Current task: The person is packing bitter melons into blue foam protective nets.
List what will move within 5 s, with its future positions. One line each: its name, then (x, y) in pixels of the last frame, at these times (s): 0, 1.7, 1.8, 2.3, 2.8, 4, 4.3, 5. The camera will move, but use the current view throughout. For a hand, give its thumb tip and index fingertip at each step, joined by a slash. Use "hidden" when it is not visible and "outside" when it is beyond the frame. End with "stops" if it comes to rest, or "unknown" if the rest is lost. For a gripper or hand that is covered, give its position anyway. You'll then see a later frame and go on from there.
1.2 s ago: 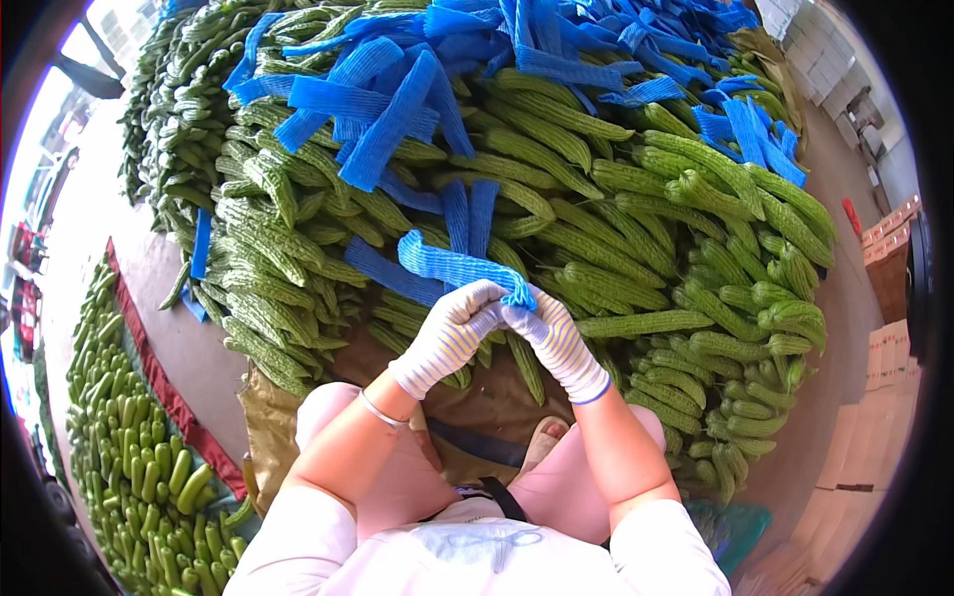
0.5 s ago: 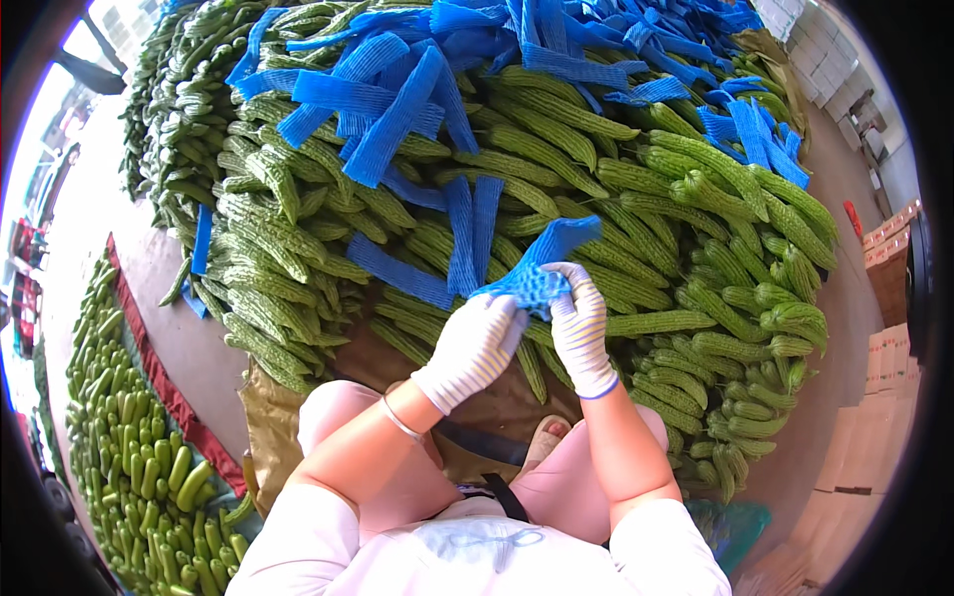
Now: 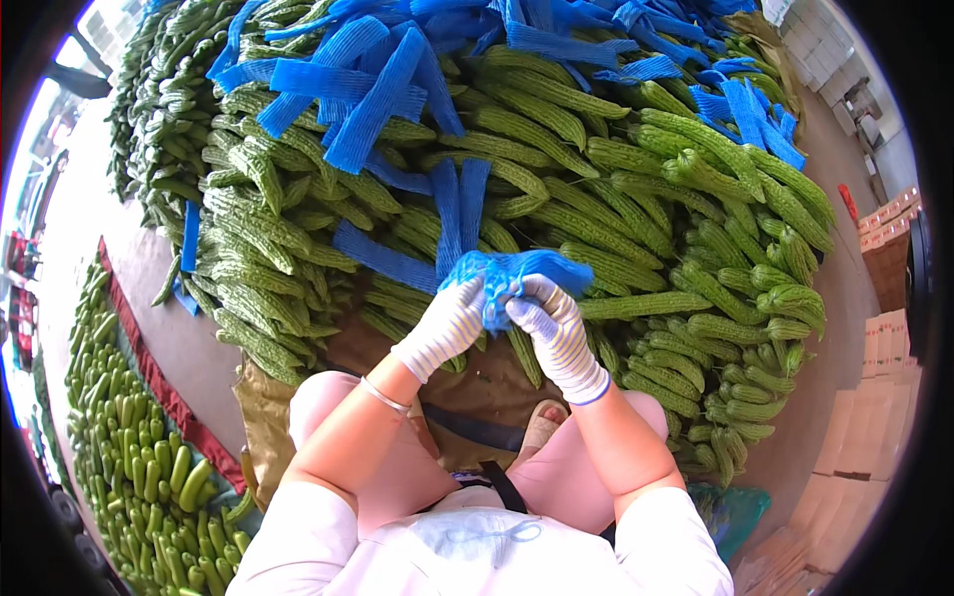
blue foam net sleeve: (514, 274) (437, 327) (455, 329) (447, 362) (463, 353) (536, 310) (544, 314) (521, 433)
green bitter melon: hidden (607, 222) (661, 228) (604, 286) (592, 277) (537, 311) (548, 305) (521, 390)
left hand: (497, 289)/(499, 275) (480, 257)/(500, 267) (504, 253)/(530, 257) (537, 360)/(537, 301) (538, 332)/(548, 293) (497, 382)/(510, 334) (510, 411)/(518, 346) (463, 338)/(463, 330)
right hand: (511, 304)/(506, 295) (595, 235)/(613, 209) (661, 213)/(678, 195) (675, 242)/(642, 240) (658, 228)/(622, 225) (593, 229)/(589, 231) (639, 251)/(628, 235) (584, 377)/(492, 356)

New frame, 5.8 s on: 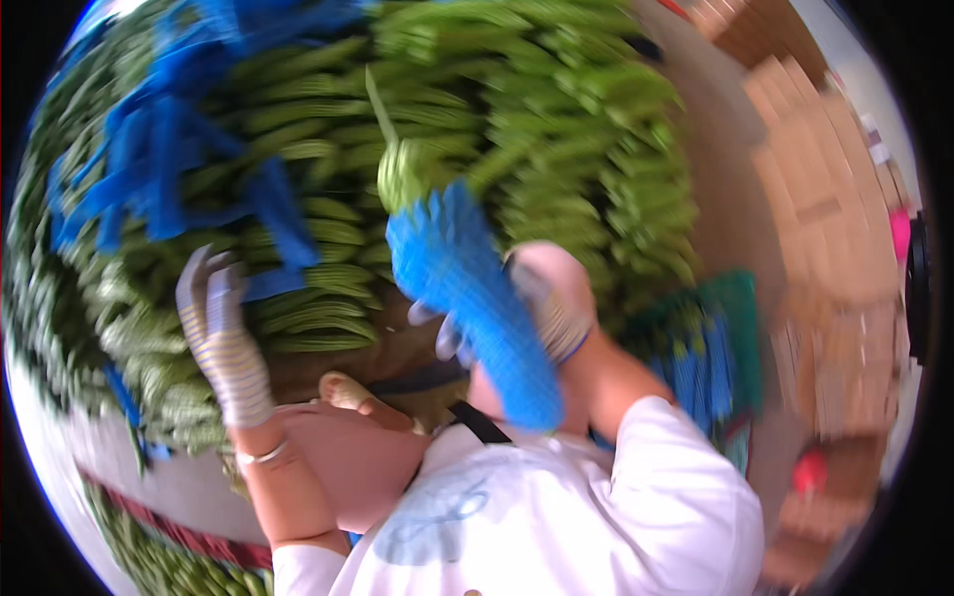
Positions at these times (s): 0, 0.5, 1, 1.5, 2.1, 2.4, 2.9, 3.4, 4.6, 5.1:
blue foam net sleeve: (477, 305) (676, 398) hidden hidden hidden hidden hidden hidden hidden hidden
green bitter melon: (462, 283) (674, 391) hidden hidden hidden hidden hidden hidden hidden hidden
blue foam net sleeve: (277, 221) (277, 221) (277, 221) (276, 213) (270, 243) (295, 232) (258, 261) (304, 242) (301, 261) (270, 285)
left hand: (222, 277)/(208, 249) (246, 257)/(241, 226) (299, 240)/(285, 208) (211, 238)/(200, 228) (245, 243)/(240, 231) (355, 224)/(353, 219) (327, 219)/(341, 220) (298, 248)/(290, 238) (326, 265)/(323, 244) (311, 247)/(313, 223)
right hand: (526, 256)/(431, 264) (670, 409)/(691, 387) (548, 206)/(553, 181) (297, 242)/(299, 211) (341, 233)/(338, 222) (348, 236)/(339, 214) (328, 232)/(313, 236) (349, 232)/(348, 226) (324, 335)/(322, 336) (328, 375)/(320, 380)

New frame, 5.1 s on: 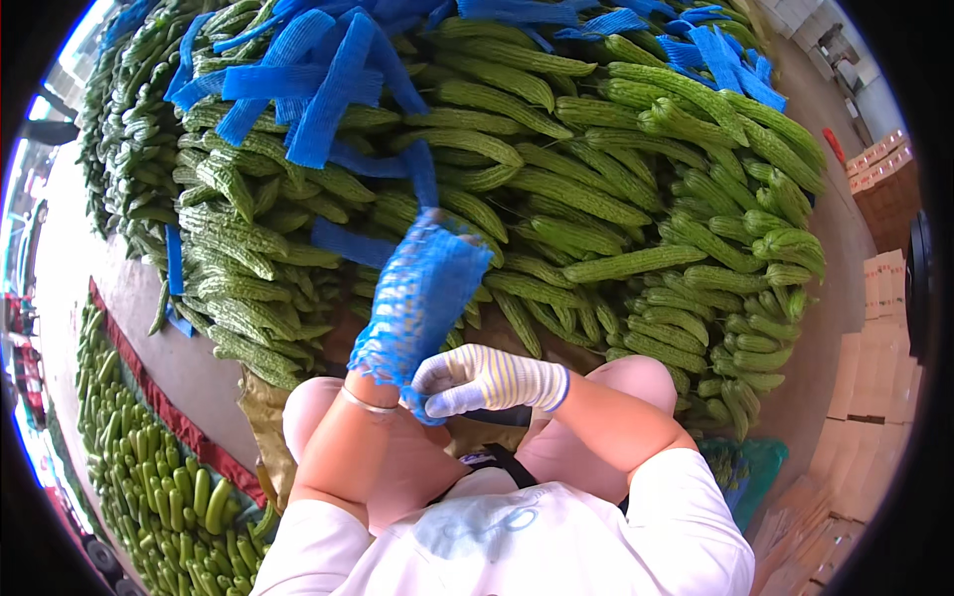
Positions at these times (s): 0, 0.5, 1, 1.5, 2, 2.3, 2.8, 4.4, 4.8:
blue foam net sleeve: (417, 305) (430, 327) (447, 332) (424, 352) (457, 317) (512, 258) (662, 322) hidden hidden
green bitter melon: hidden hidden (608, 162) (491, 255) (472, 277) (510, 258) (666, 315) hidden hidden
blue foam net sleeve: (423, 179) (423, 179) (423, 179) (423, 179) (423, 179) (423, 179) (423, 179) (428, 181) (422, 200)
left hand: (464, 271)/(478, 248) (501, 264)/(502, 255) (516, 307)/(496, 243) (485, 303)/(478, 259) (465, 272)/(480, 244) (468, 305)/(481, 261) (506, 381)/(531, 348) (429, 243)/(419, 208) (466, 269)/(429, 203)
right hand: (431, 413)/(418, 410) (576, 261)/(579, 222) (598, 183)/(592, 168) (523, 270)/(495, 264) (514, 234)/(510, 233) (576, 199)/(575, 188) (693, 321)/(652, 300) (431, 248)/(437, 221) (481, 212)/(465, 206)

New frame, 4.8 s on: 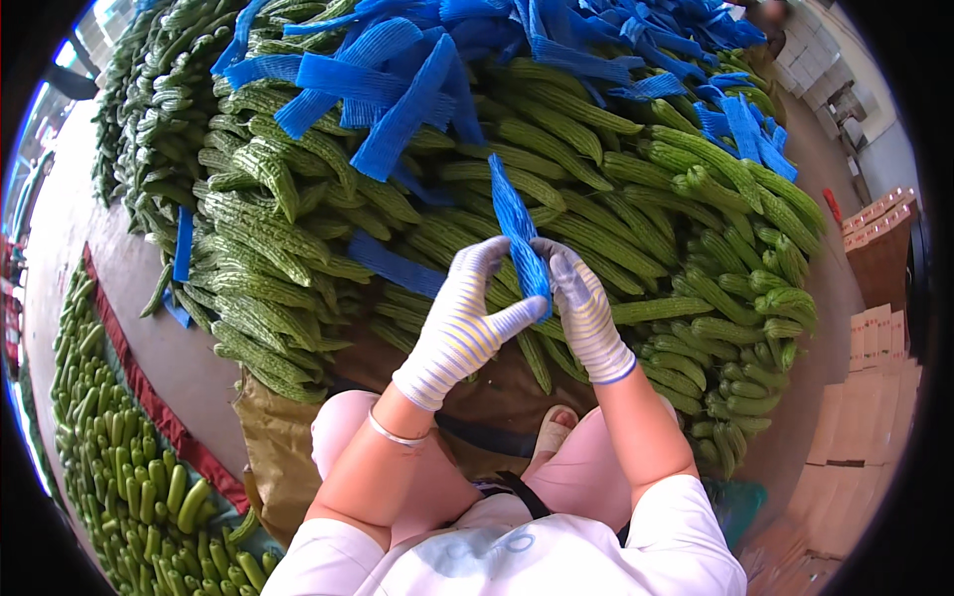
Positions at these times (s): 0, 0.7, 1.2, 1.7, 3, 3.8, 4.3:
blue foam net sleeve: (519, 238) (573, 282) (540, 287) (558, 292) (476, 347) (520, 382) (503, 389)
green bitter melon: (653, 310) (653, 310) (653, 310) (653, 310) (642, 310) (698, 286) (642, 283)
left hand: (539, 307)/(507, 240) (551, 304)/(556, 283) (573, 328)/(573, 307) (541, 308)/(546, 291) (547, 272)/(541, 271) (581, 310)/(582, 319) (563, 364)/(568, 314)
right hand: (557, 257)/(534, 247) (604, 298)/(582, 282) (571, 301)/(567, 296) (540, 318)/(540, 313) (639, 315)/(638, 294) (679, 275)/(657, 264) (601, 287)/(587, 283)

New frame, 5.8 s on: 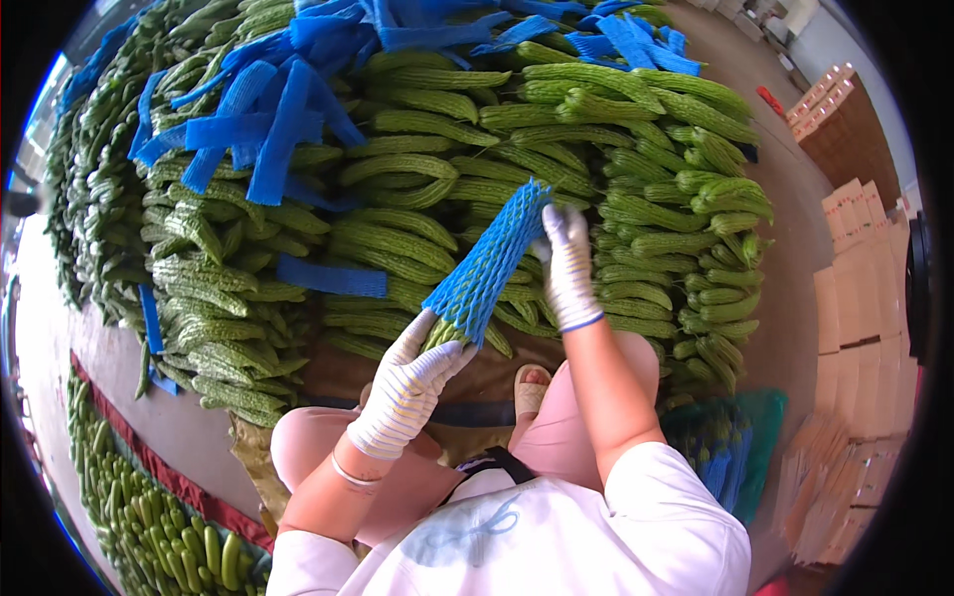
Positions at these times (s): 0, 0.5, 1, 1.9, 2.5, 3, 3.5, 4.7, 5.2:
blue foam net sleeve: (489, 265) (744, 397) (654, 591) hidden hidden hidden hidden hidden hidden
green bitter melon: (484, 271) (745, 391) (656, 587) hidden hidden hidden hidden hidden hidden
blue foam net sleeve: (282, 134) (282, 134) (282, 134) (282, 134) (279, 134) (300, 223) (413, 229) (387, 283) (369, 308)
left hand: (457, 350)/(455, 306) (440, 313)/(464, 285) (386, 244)/(404, 238) (452, 295)/(420, 247) (274, 225)/(237, 218) (363, 241)/(359, 234) (426, 283)/(428, 265) (444, 280)/(452, 250) (421, 261)/(370, 222)
right hand: (557, 206)/(541, 200) (739, 410)/(739, 377) outside (631, 320)/(635, 294) (276, 178)/(285, 162) (353, 267)/(349, 233) (444, 255)/(436, 242) (411, 374)/(397, 374) (491, 245)/(486, 225)

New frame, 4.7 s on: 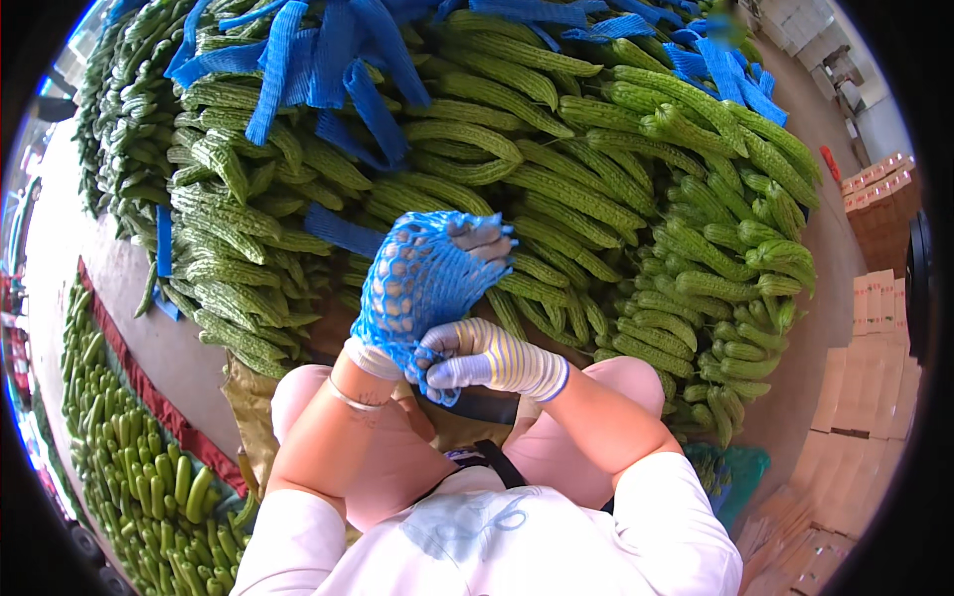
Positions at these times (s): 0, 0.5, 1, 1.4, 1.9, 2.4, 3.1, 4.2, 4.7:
blue foam net sleeve: (428, 291) (394, 300) (388, 311) (420, 339) (424, 322) (474, 283) (736, 400) outside hidden
green bitter melon: (574, 226) (569, 221) (595, 224) (616, 237) (537, 151) (489, 258) (731, 376) outside hidden
left hand: (486, 284)/(501, 251) (461, 252)/(412, 195) (473, 283)/(456, 208) (511, 317)/(509, 248) (501, 269)/(497, 214) (473, 298)/(487, 265) (471, 328)/(499, 311) (423, 260)/(438, 239) (489, 275)/(448, 204)
right hand: (428, 383)/(413, 379) (531, 238)/(530, 216) (585, 219)/(601, 190) (712, 214)/(688, 194) (503, 262)/(478, 244) (526, 199)/(526, 206) (756, 376)/(733, 342) (629, 595)/outside (646, 350)/(655, 334)

